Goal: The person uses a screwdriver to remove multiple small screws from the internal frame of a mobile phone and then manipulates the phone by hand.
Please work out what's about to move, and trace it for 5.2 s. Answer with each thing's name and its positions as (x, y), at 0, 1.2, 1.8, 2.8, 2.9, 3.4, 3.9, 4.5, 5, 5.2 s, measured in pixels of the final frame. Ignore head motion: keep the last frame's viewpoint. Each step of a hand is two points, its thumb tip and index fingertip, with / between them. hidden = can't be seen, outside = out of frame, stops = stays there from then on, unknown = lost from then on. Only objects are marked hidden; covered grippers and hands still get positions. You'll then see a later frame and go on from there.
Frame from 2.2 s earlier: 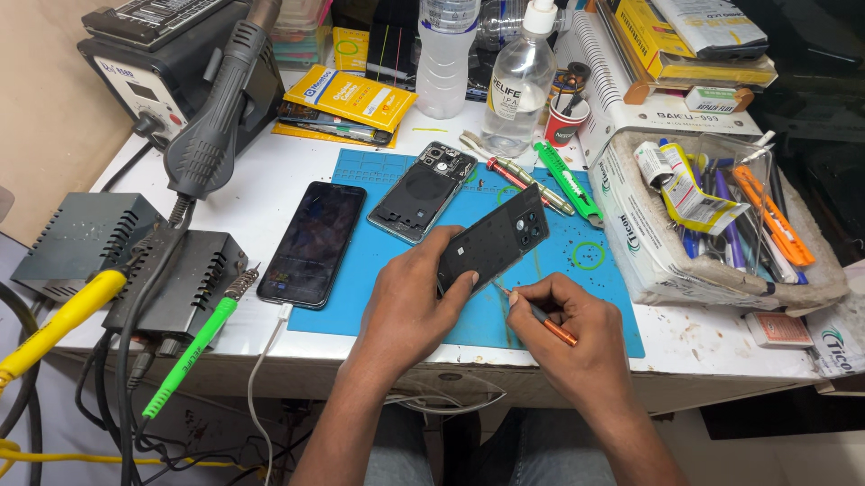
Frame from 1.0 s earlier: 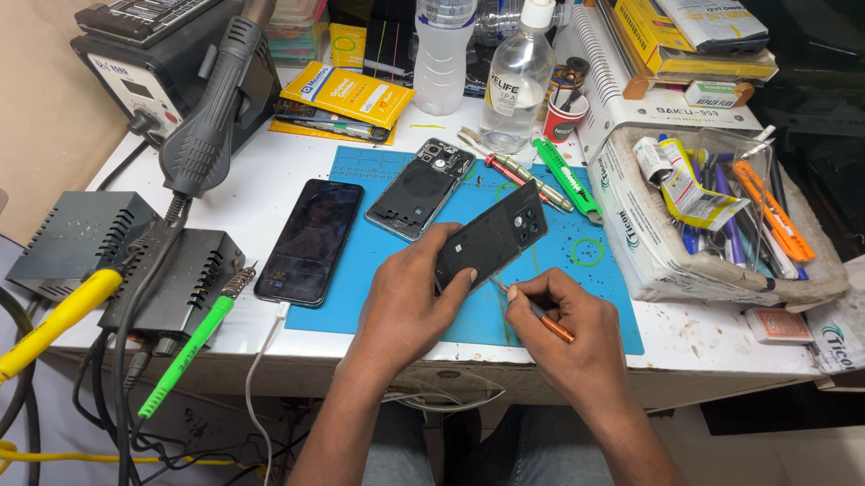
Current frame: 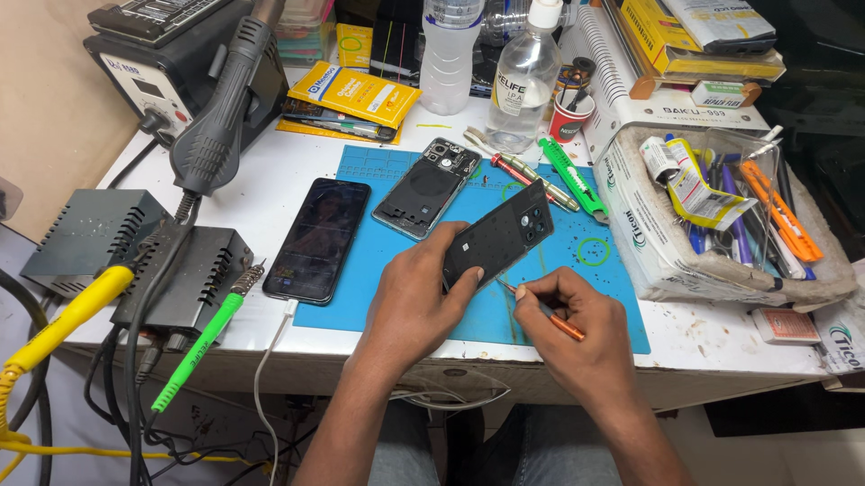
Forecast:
black and copper precision screwdriver: (543, 309) (546, 303) (545, 305) (555, 284) (578, 270) (634, 308) (714, 352) (711, 411) (654, 390) (615, 353)
left hand: (478, 274)/(463, 230) (479, 274)/(462, 228) (478, 274)/(461, 228) (475, 272)/(460, 221) (475, 275)/(459, 224) (564, 331)/(550, 297) (573, 300)/(547, 333) (494, 284)/(445, 225) (482, 307)/(431, 238) (480, 289)/(453, 236)
right hand: (521, 297)/(526, 303) (526, 288)/(531, 296) (525, 290)/(531, 295) (528, 282)/(519, 254) (548, 275)/(544, 245) (645, 294)/(594, 298) (727, 335)/(671, 320) (711, 391)/(686, 380) (623, 380)/(615, 359) (591, 340)/(584, 316)

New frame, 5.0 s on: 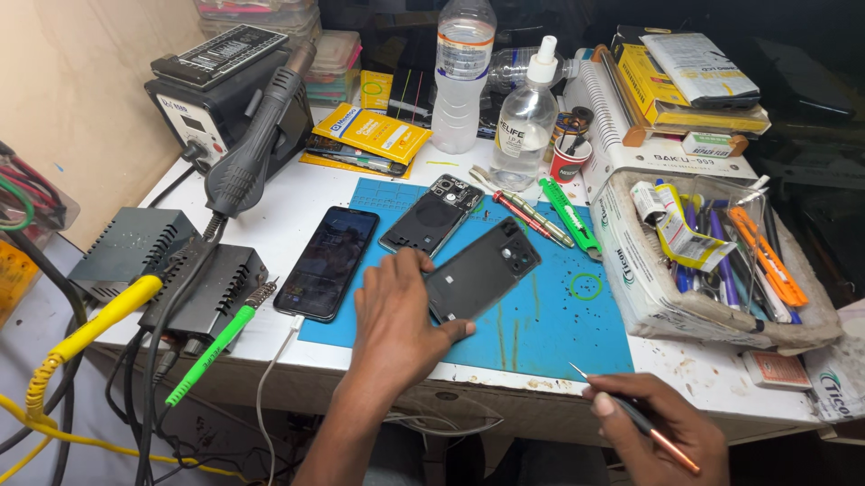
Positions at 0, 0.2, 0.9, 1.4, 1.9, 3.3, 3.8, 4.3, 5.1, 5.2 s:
black and copper precision screwdriver: (635, 416) (594, 376) (520, 326) (518, 324) (524, 320) stops
left hand: (471, 327)/(426, 261) (469, 309)/(446, 260) (455, 296)/(443, 265) (453, 290)/(443, 260) (456, 294)/(446, 262) (453, 293)/(444, 263) (451, 292)/(442, 264) (452, 293)/(442, 262) (451, 294)/(444, 267) (448, 295)/(442, 269)
right hand: (605, 404)/(600, 384) (571, 362)/(566, 340) (494, 321)/(499, 313) (493, 318)/(497, 311) (500, 312)/(505, 312) (502, 306)/(509, 307) (504, 309)/(511, 308) (501, 314)/(508, 313) (502, 308)/(509, 309) (503, 307)/(509, 310)

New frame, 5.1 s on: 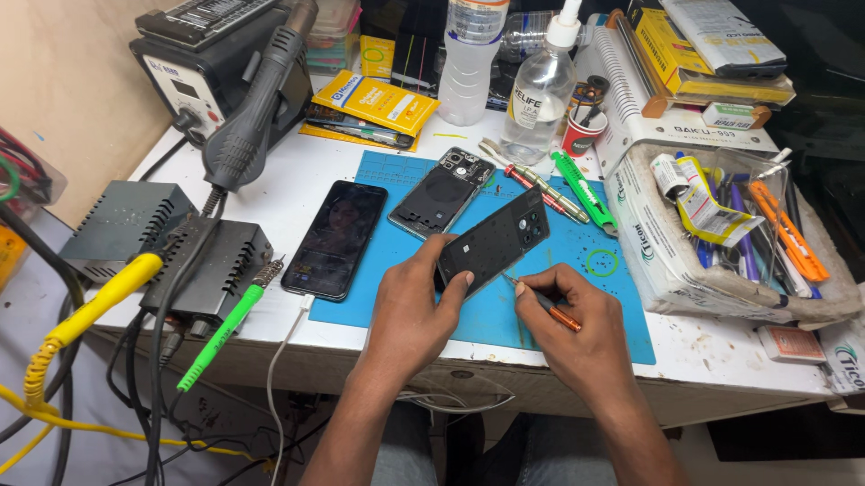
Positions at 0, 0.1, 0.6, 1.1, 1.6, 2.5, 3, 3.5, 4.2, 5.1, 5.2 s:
black phone back cover: (492, 243) (492, 242) (490, 242) (490, 241) (492, 240) (491, 242) (491, 242) (492, 247) (494, 252) (485, 260) (483, 260)
black and copper precision screwdriver: (543, 301) (544, 300) (544, 299) (545, 299) (547, 297) (549, 296) (549, 293) (538, 285) hidden (613, 299) (610, 297)
left hand: (468, 276)/(459, 248) (465, 277)/(457, 250) (468, 276)/(458, 245) (469, 275)/(459, 245) (465, 277)/(455, 248) (467, 275)/(457, 245) (466, 279)/(454, 246) (465, 279)/(455, 248) (468, 283)/(454, 249) (461, 286)/(439, 251) (460, 285)/(438, 248)
right hand: (521, 291)/(526, 292) (521, 290)/(525, 293) (521, 288)/(525, 292) (522, 287)/(527, 290) (524, 286)/(530, 291) (526, 283)/(531, 289) (529, 283)/(531, 287) (513, 277)/(519, 263) (528, 278)/(543, 262) (597, 275)/(588, 262) (591, 276)/(587, 264)

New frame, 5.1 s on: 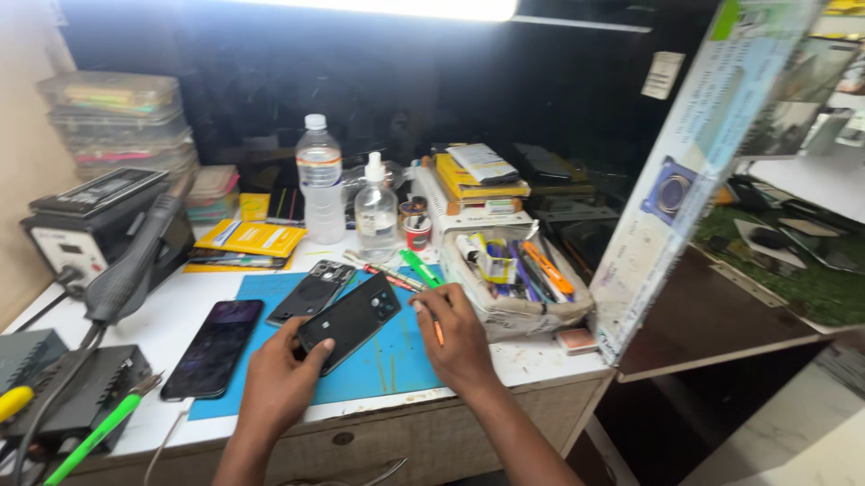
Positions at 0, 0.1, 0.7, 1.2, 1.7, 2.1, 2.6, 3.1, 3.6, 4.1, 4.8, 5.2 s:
black and copper precision screwdriver: (434, 323) (432, 322) (444, 323) (425, 339) (419, 345) stops
left hand: (330, 344)/(312, 322) (330, 344)/(312, 320) (351, 343)/(325, 321) (349, 343)/(331, 302) stops
right hand: (417, 307)/(413, 301) (414, 309)/(413, 303) (426, 316)/(424, 299) (407, 339)/(407, 339) (401, 345)/(402, 350) (400, 347)/(401, 351) (395, 344)/(399, 349) (395, 344)/(399, 349) (395, 342)/(401, 348) stops

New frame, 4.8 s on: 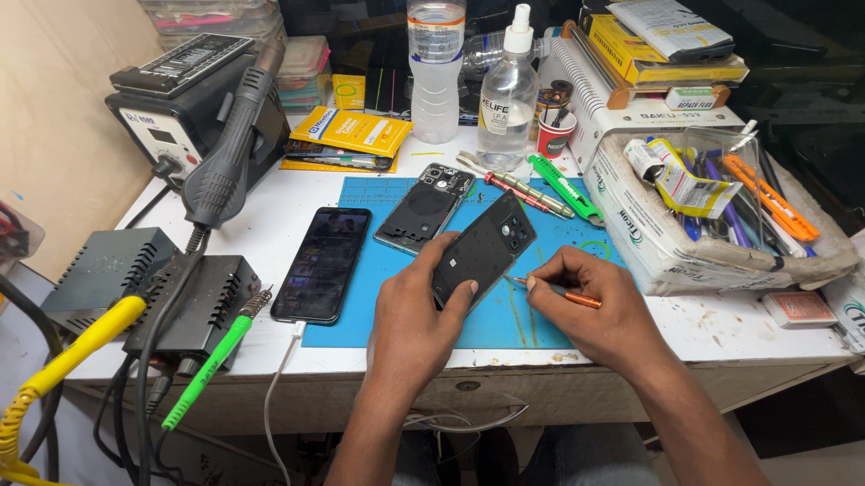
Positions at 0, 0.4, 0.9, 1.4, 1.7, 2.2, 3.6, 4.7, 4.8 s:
black phone back cover: (482, 252) (482, 252) (481, 252) (480, 253) (481, 252) (479, 251) (479, 251) (495, 262) (502, 266)
left hand: (472, 286)/(451, 237) (472, 285)/(450, 236) (471, 286)/(450, 236) (470, 285)/(449, 236) (470, 284)/(451, 235) (470, 284)/(451, 235) (470, 286)/(449, 235) (521, 252)/(479, 241) (517, 260)/(492, 247)

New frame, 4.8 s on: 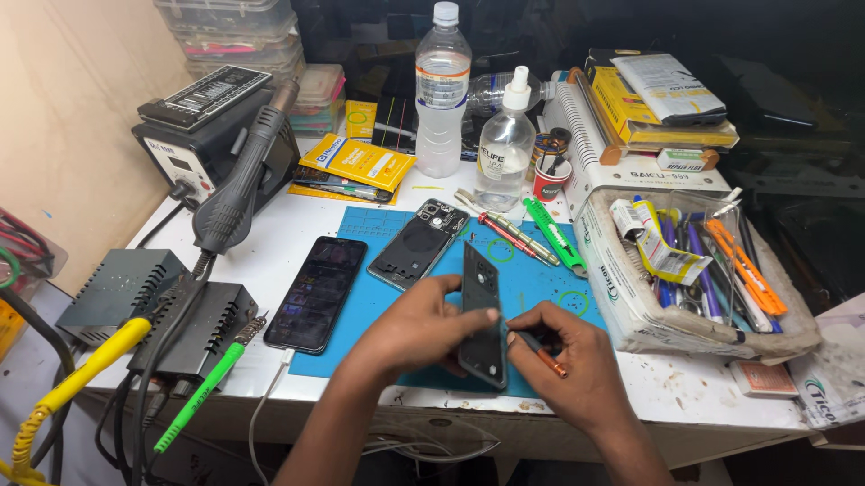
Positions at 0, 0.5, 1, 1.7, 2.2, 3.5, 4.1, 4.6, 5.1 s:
black phone back cover: (482, 315) (467, 360) (465, 359) (465, 362) (472, 360) stops
black and copper precision screwdriver: (534, 346) (534, 391) (523, 382) (526, 378) (527, 373) (528, 373) (531, 374) (521, 369) (530, 374)
left hand: (495, 314)/(478, 292) (478, 366)/(404, 291) (472, 360)/(407, 296) (468, 363)/(404, 303) (465, 325)/(432, 280) (466, 325)/(441, 286) stops
right hand: (514, 343)/(514, 333) (511, 385)/(516, 362) (498, 367)/(510, 354) (503, 365)/(512, 357) (504, 364)/(511, 358) (505, 360)/(512, 354) (508, 363)/(512, 359) (497, 355)/(506, 350) (505, 361)/(511, 357)

